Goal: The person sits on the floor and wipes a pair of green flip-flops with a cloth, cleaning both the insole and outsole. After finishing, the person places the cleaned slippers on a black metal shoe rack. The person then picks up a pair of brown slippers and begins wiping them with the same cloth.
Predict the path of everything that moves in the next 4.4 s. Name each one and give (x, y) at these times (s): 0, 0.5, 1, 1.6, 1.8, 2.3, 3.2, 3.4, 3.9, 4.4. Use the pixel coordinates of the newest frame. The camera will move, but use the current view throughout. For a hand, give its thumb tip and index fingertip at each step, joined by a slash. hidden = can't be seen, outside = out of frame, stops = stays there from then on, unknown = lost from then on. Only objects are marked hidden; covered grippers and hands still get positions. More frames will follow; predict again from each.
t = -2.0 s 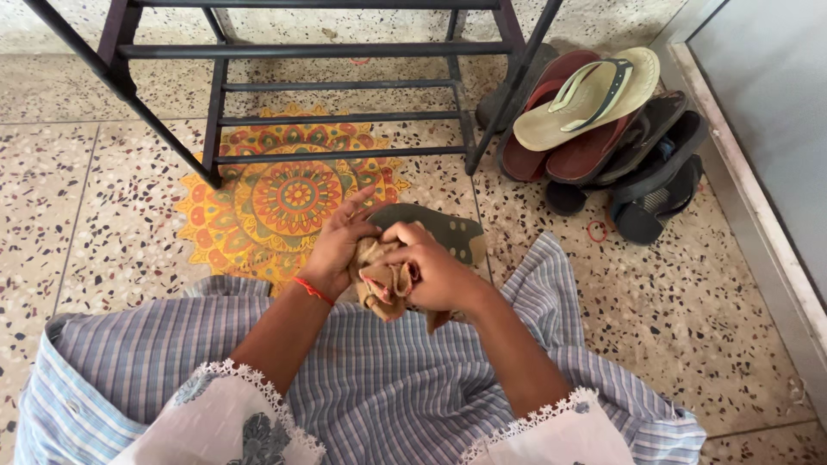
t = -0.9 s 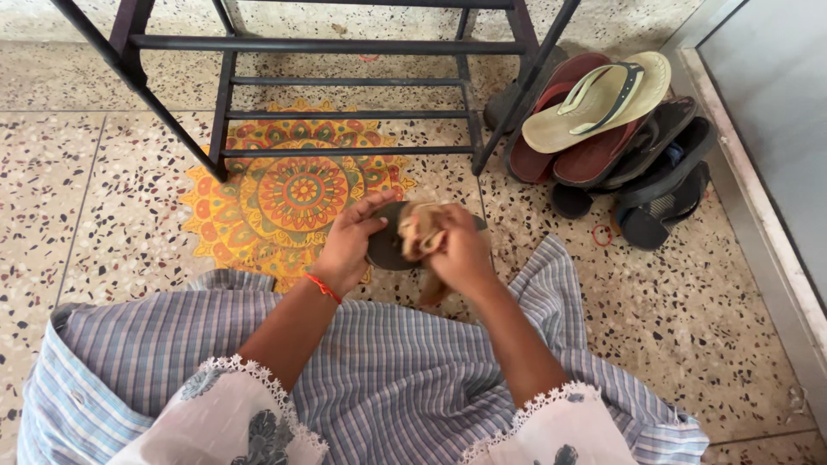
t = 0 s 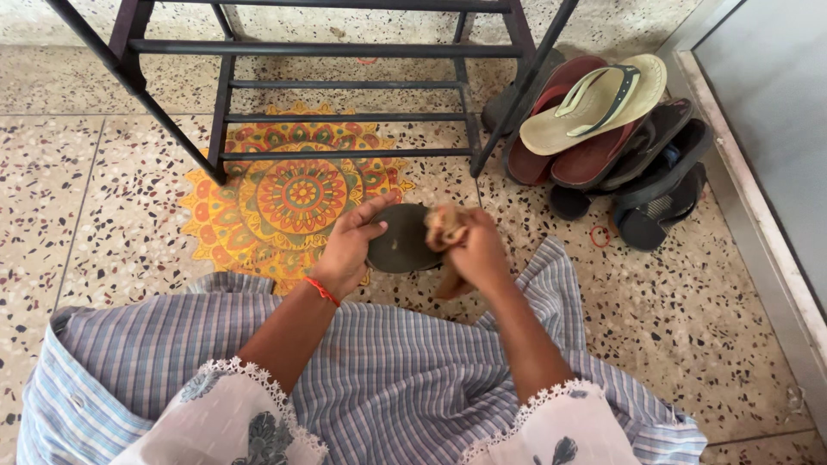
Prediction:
olive-green flip-flop: (425, 239) (422, 237) (421, 233) (428, 230) (419, 233) (431, 233) (408, 223) (420, 222) (419, 221) (416, 226)
tan cloth: (447, 235) (440, 233) (452, 259) (392, 240) (421, 235) (398, 238) (433, 218) (472, 217) (416, 230) (460, 237)
left hand: (383, 223)/(395, 196) (381, 210)/(396, 196) (375, 213)/(391, 198) (365, 195)/(392, 198) (381, 210)/(397, 199) (380, 201)/(396, 205) (392, 231)/(396, 200) (392, 237)/(401, 208) (386, 240)/(400, 206) (370, 246)/(396, 237)
right hand: (448, 243)/(449, 224) (448, 244)/(443, 226) (439, 255)/(449, 256) (399, 266)/(396, 230) (423, 253)/(429, 226) (400, 248)/(411, 213) (423, 231)/(434, 193) (459, 231)/(474, 201) (411, 243)/(420, 218) (459, 249)/(463, 225)

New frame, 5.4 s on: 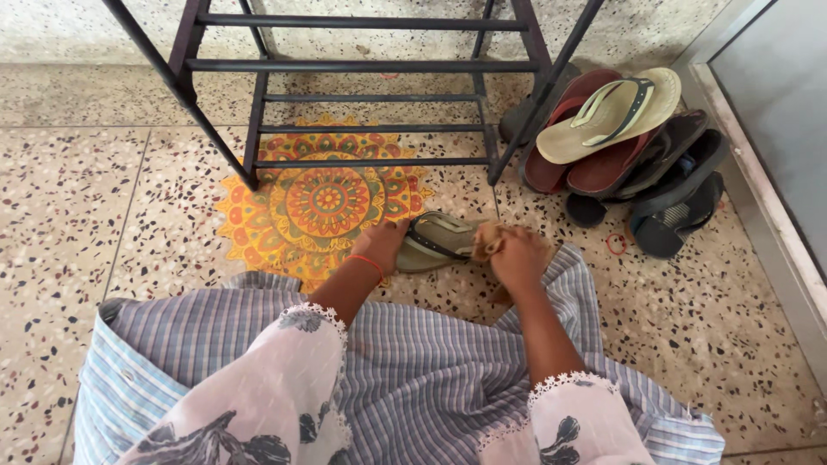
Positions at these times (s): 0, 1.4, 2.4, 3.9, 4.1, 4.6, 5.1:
olive-green flip-flop: (439, 243) (434, 241) (441, 231) (444, 237) (447, 234) (445, 238) (427, 264)
tan cloth: (491, 244) (478, 241) (432, 293) (533, 257) (526, 263) stops
left hand: (395, 266)/(405, 223) (392, 270)/(409, 218) (430, 259)/(408, 235) (432, 263)/(412, 248) (432, 264)/(413, 248) (423, 270)/(409, 246) (393, 260)/(397, 242)
right hand: (500, 252)/(498, 235) (480, 244)/(480, 231) (426, 301)/(434, 274) (488, 261)/(482, 224) (458, 281)/(442, 244) (451, 290)/(448, 268) (447, 286)/(455, 255)

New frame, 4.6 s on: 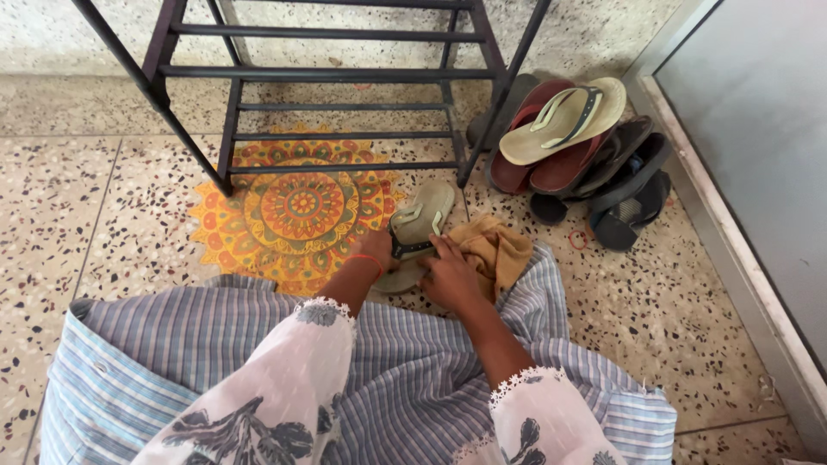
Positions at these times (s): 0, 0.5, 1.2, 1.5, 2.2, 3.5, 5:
olive-green flip-flop: (416, 236) (397, 260) (525, 77) hidden hidden hidden hidden
left hand: (396, 269)/(382, 246) (364, 256)/(368, 239) outside unknown
right hand: (422, 285)/(419, 264) (417, 279)/(424, 249) (692, 218)/(744, 121) unknown

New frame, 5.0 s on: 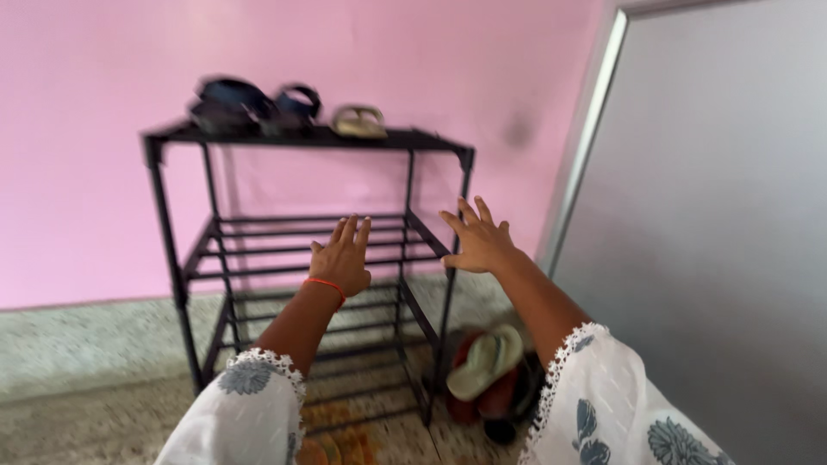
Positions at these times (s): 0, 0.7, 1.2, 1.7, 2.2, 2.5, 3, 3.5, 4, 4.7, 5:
olive-green flip-flop: (485, 362) (485, 362) (485, 362) (495, 359) (450, 433) (424, 458) outside outside outside stops
tan cloth: hidden outside outside outside outside outside outside outside outside (421, 456) (408, 440)
left hand: (360, 272)/(366, 219) (478, 403)/(493, 360) (451, 415)/(463, 376) (444, 421)/(453, 379) (413, 444)/(422, 396) outside/(389, 444) outside outside outside outside outside
right hand: (447, 265)/(443, 213) (499, 409)/(498, 360) (469, 379)/(486, 375) (492, 374)/(493, 370) (463, 454)/(463, 449) outside outside outside outside/(434, 458) (430, 456)/(417, 443) (417, 443)/(408, 429)

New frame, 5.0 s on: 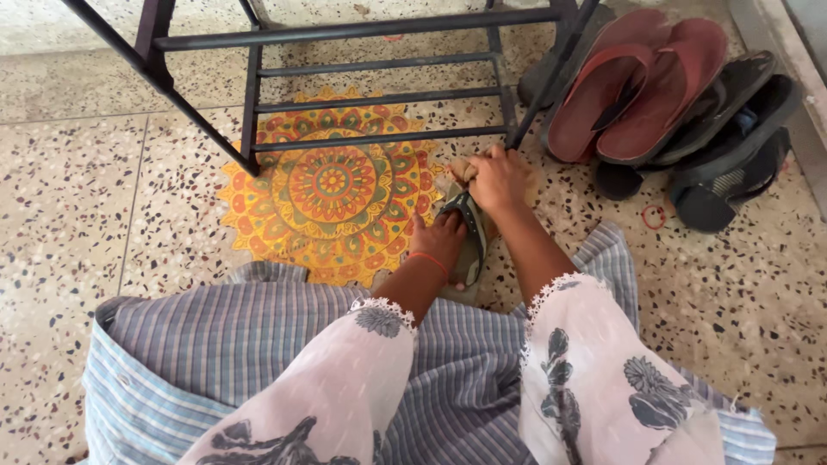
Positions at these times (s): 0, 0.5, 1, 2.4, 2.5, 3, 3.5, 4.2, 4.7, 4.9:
olive-green flip-flop: (463, 236) (461, 240) (464, 238) (464, 234) (465, 234) (467, 238) (460, 271) (458, 238) stops
tan cloth: (468, 176) (489, 216) (489, 205) (488, 200) (489, 208) (516, 271) (436, 229) (440, 190) (378, 239) (383, 224)
left hand: (454, 289)/(461, 222) (454, 292)/(457, 226) (458, 291)/(462, 222) (455, 285)/(460, 223) (455, 282)/(461, 221) (460, 290)/(464, 230) (454, 209)/(441, 187) (444, 204)/(466, 180) (393, 246)/(418, 236) (376, 239)/(394, 208)
right hand: (478, 181)/(470, 162) (488, 241)/(490, 214) (496, 220)/(495, 185) (481, 189)/(484, 183) (487, 201)/(487, 195) (500, 253)/(501, 243) (500, 196)/(455, 188) (460, 262)/(478, 211) (472, 255)/(474, 208) (485, 242)/(478, 206)

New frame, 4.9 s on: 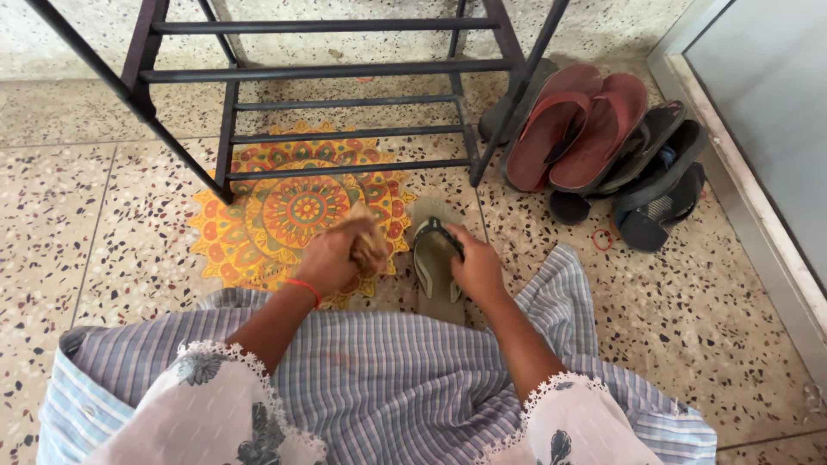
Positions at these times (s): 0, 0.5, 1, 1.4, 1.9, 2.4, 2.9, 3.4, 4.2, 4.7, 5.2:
olive-green flip-flop: (437, 258) (419, 248) (410, 240) (418, 230) (402, 226) (409, 233) (412, 230) (409, 227) (409, 232) (422, 246) (416, 242)
tan cloth: (363, 243) (398, 230) (434, 262) (460, 266) (442, 249) (458, 263) (463, 265) (450, 253) (453, 264) (488, 281) (468, 269)
left hand: (356, 258)/(372, 229) (384, 254)/(395, 210) (408, 238)/(400, 204) (406, 240)/(408, 211) (401, 235)/(402, 208) (408, 240)/(405, 213) (407, 243)/(406, 217) (406, 236)/(407, 214) (402, 242)/(405, 218) (397, 252)/(406, 218) (402, 253)/(405, 215)
right hand: (458, 259)/(450, 226) (429, 256)/(435, 221) (428, 270)/(425, 230) (422, 283)/(415, 258) (409, 252)/(405, 242) (428, 266)/(415, 252) (435, 280)/(423, 265) (417, 254)/(412, 242) (419, 262)/(412, 247) (462, 286)/(454, 279) (446, 274)/(429, 262)

